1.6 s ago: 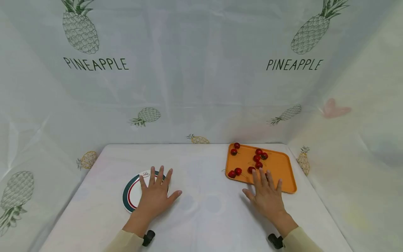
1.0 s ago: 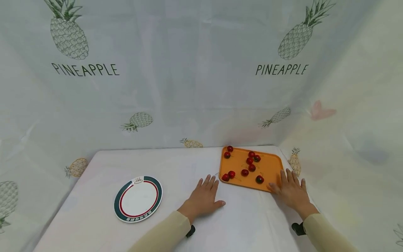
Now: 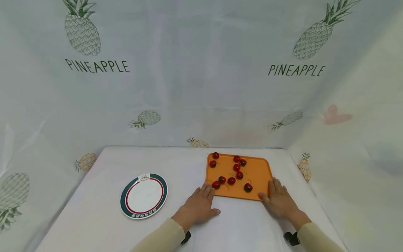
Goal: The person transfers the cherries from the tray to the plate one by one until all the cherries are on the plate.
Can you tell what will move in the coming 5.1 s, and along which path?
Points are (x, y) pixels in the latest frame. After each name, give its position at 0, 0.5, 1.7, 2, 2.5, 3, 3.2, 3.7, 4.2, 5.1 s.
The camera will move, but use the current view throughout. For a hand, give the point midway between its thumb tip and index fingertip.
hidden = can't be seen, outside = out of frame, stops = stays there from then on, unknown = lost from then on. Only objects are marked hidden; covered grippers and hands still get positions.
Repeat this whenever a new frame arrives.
orange tray: (239, 177) (224, 183) (217, 192) stops
white plate with green rim: (144, 196) (144, 196) (144, 196) (144, 196) (144, 196) (144, 196) (144, 195) (153, 195) (160, 196) (160, 197)
left hand: (218, 204) (202, 218) (192, 233) (190, 233) (153, 194) (122, 181) (123, 183) (134, 187) (142, 190) (143, 192)
right hand: (268, 190) (254, 196) (249, 203) (249, 203) unknown

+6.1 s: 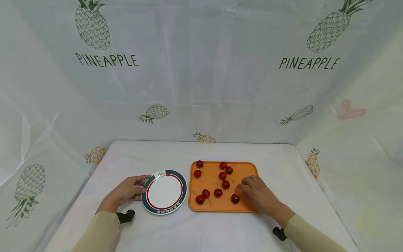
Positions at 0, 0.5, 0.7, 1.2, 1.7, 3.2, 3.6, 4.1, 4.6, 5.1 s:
red cherry: (235, 199) (235, 199) (235, 199) (235, 198) (233, 193) (192, 177) (173, 175) (160, 181) (159, 183) (158, 183)
right hand: (242, 195) (240, 196) (240, 196) (240, 195) (242, 195) (201, 179) (181, 178) (166, 182) stops

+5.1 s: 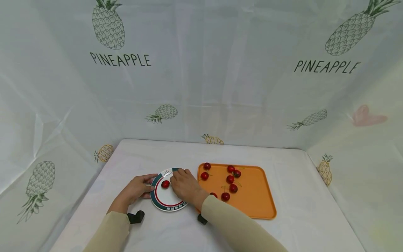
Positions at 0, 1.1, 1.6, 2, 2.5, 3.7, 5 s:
red cherry: (230, 179) (230, 179) (230, 179) (230, 179) (230, 179) (231, 178) (194, 173)
right hand: (172, 186) (188, 181) (224, 176) (243, 182) (243, 185) (242, 183) (204, 175)

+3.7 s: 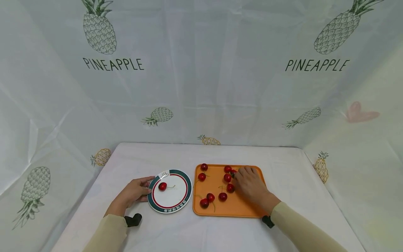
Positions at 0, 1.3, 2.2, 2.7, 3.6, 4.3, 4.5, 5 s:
red cherry: (227, 178) (190, 174) (166, 177) stops
right hand: (239, 183) (200, 176) (173, 178) (173, 181) (192, 171) (220, 188) (220, 199) (215, 209)

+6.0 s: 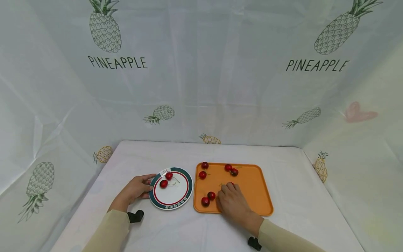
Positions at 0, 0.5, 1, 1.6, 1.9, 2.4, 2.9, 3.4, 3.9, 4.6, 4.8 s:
red cherry: (211, 195) (211, 191) (209, 181) (180, 182) (167, 187) (161, 192) stops
right hand: (223, 201) (223, 196) (221, 186) (192, 186) (178, 190) (169, 193) (167, 194) (167, 194) (167, 193) (183, 186) (194, 184)

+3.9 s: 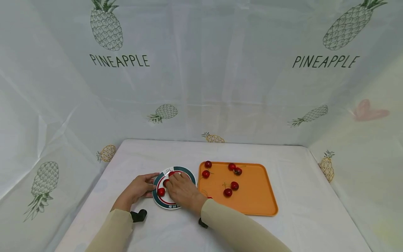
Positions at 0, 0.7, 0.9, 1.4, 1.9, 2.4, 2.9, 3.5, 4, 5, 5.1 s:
red cherry: (210, 198) (210, 198) (210, 198) (210, 198) (210, 198) (210, 198) (209, 201) (209, 201) (207, 198) (198, 184) (194, 185)
right hand: (171, 192) (186, 186) (197, 184) (214, 186) (209, 197) (211, 196) (216, 197) (217, 199) (217, 198) (205, 186) (202, 187)

